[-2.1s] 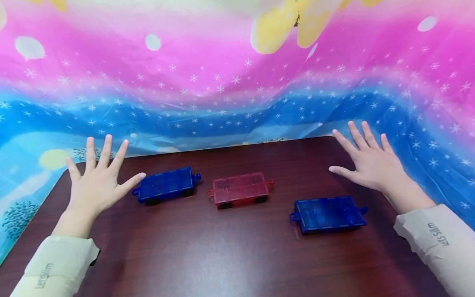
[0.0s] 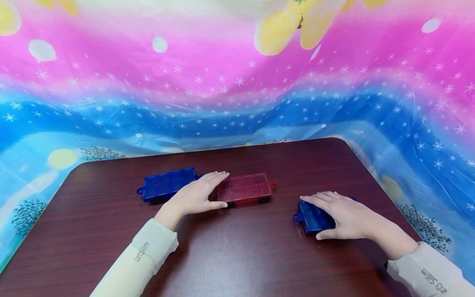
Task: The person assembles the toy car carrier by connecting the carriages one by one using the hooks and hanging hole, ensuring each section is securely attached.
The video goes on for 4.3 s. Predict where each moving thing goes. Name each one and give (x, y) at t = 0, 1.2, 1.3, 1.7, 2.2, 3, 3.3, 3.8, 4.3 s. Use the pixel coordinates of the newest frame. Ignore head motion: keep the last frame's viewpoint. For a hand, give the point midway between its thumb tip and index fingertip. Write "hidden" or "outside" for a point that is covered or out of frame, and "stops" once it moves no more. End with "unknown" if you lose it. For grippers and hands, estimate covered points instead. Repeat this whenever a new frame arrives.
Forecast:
blue toy carriage: (328, 214) (322, 203) (321, 198) (315, 187) (308, 182) stops
right hand: (310, 217) (306, 204) (305, 199) (298, 188) (291, 183) (288, 183) (288, 184) (286, 184) (265, 183)

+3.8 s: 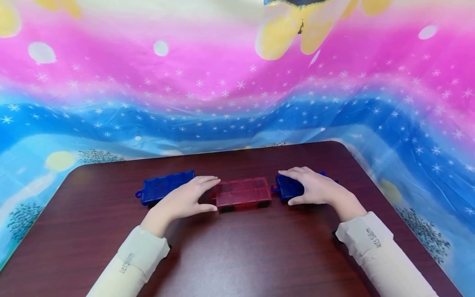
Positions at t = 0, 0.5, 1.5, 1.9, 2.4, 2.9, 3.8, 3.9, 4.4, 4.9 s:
blue toy carriage: (169, 187) (169, 187) (171, 188) (170, 188) (167, 190) (165, 193) (174, 200) (176, 200) (179, 201) (179, 202)
left hand: (220, 195) (182, 187) (180, 185) (179, 186) (177, 188) (174, 191) (184, 198) (186, 198) (189, 199) (189, 201)
right hand: (286, 187) (265, 186) (238, 194) stops

